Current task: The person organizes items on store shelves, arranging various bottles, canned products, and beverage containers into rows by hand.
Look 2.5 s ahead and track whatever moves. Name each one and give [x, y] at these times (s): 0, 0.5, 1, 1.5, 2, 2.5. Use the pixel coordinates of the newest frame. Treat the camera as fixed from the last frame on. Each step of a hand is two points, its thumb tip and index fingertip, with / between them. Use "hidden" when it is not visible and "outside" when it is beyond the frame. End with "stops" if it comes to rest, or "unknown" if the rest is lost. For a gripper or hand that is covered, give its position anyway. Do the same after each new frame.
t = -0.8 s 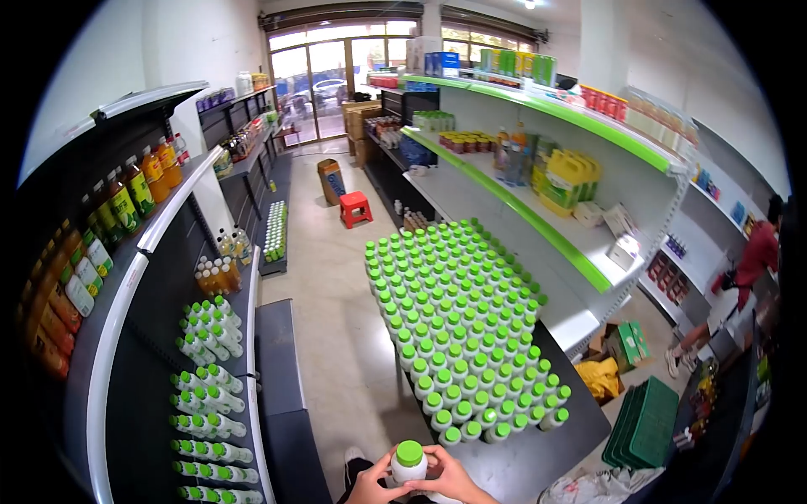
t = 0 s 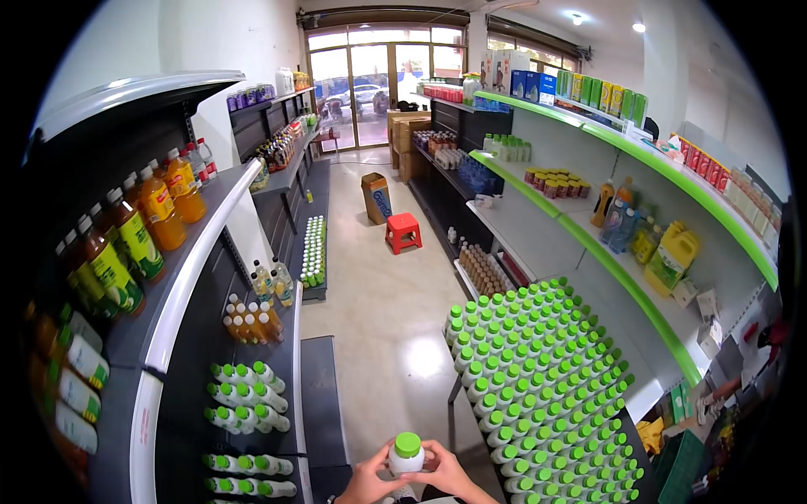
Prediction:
white bottle with green cap: [406, 455] [391, 349] [369, 269] [371, 213] [425, 195] [477, 154]
left hand: [409, 478]/[393, 441] [388, 368]/[382, 342] [370, 279]/[366, 265] [368, 215]/[370, 211] [418, 196]/[426, 190] [468, 158]/[473, 152]
right hand: [406, 476]/[412, 447] [387, 363]/[396, 346] [365, 275]/[375, 271] [366, 218]/[376, 217] [418, 197]/[429, 199] [471, 156]/[482, 156]

